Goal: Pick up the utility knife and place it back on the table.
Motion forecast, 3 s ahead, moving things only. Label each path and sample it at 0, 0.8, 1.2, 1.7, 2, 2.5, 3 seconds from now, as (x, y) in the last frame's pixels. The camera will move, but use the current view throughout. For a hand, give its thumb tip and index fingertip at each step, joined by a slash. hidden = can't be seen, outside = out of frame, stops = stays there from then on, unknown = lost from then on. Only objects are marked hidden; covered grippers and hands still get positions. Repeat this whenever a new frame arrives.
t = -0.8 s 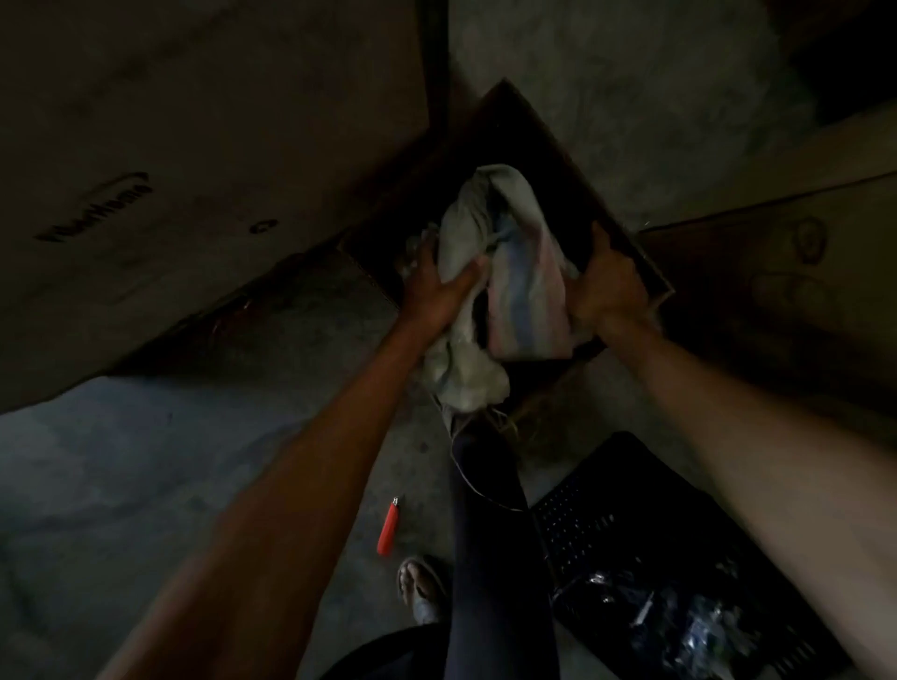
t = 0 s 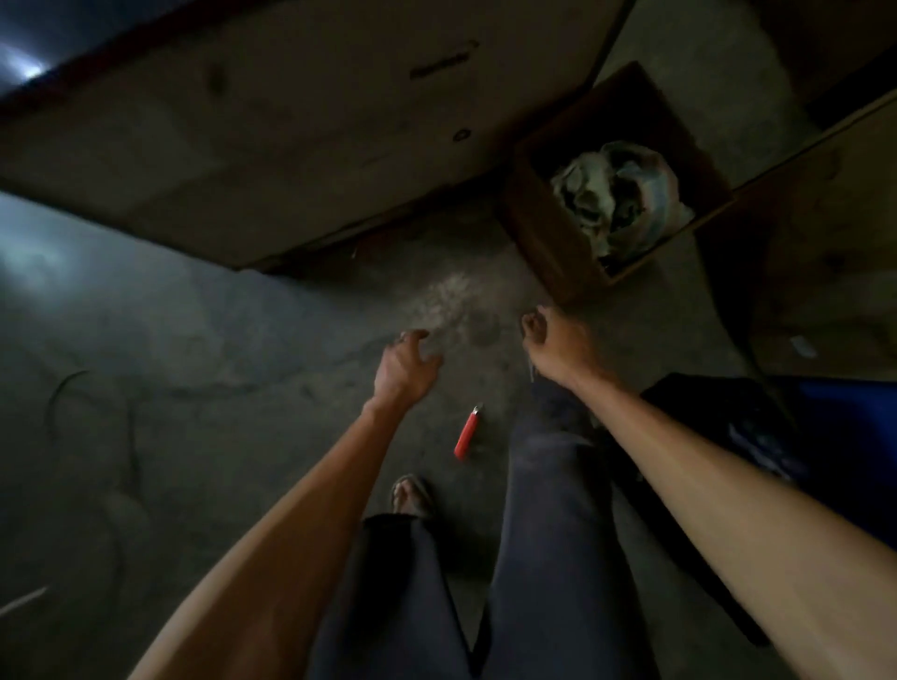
red utility knife: (467, 432) (467, 429) (470, 430) (453, 449) (279, 476) outside outside
left hand: (439, 354)/(425, 334) (415, 435)/(399, 414) (415, 433)/(400, 412) (318, 481)/(286, 430) outside outside outside
right hand: (523, 339)/(540, 313) (454, 423)/(477, 425) (461, 429)/(478, 426) (431, 458)/(453, 439) (217, 529)/(287, 466) outside outside

